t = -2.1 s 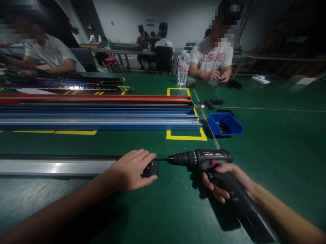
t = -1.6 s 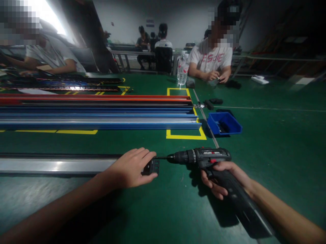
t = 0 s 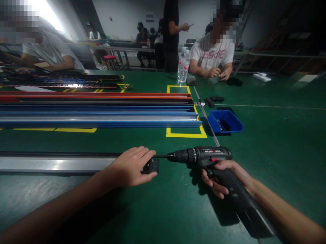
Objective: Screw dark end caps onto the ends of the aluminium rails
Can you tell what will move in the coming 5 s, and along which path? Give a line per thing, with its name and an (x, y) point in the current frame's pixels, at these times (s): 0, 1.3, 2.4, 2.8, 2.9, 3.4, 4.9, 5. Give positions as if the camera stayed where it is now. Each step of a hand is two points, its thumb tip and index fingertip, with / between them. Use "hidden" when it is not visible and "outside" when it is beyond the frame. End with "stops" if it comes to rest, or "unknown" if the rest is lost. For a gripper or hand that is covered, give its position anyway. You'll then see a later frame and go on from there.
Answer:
silver aluminium rail with dark end cap: (76, 164) (78, 163) (76, 163) (62, 165) (66, 165) (70, 164) (80, 164) (80, 165)

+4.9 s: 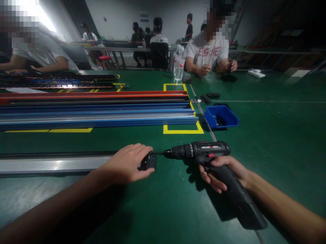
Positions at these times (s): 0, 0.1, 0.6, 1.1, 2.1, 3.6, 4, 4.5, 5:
silver aluminium rail with dark end cap: (75, 163) (76, 163) (74, 164) (75, 163) (72, 165) (64, 165) (61, 165) (58, 164) (64, 163)

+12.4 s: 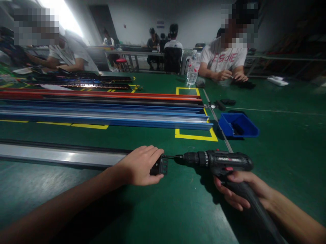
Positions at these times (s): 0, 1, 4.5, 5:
silver aluminium rail with dark end cap: (85, 158) (85, 158) (22, 153) (40, 154)
left hand: (161, 175)/(163, 154) (161, 175)/(163, 154) (67, 147)/(73, 145) (95, 147)/(96, 148)

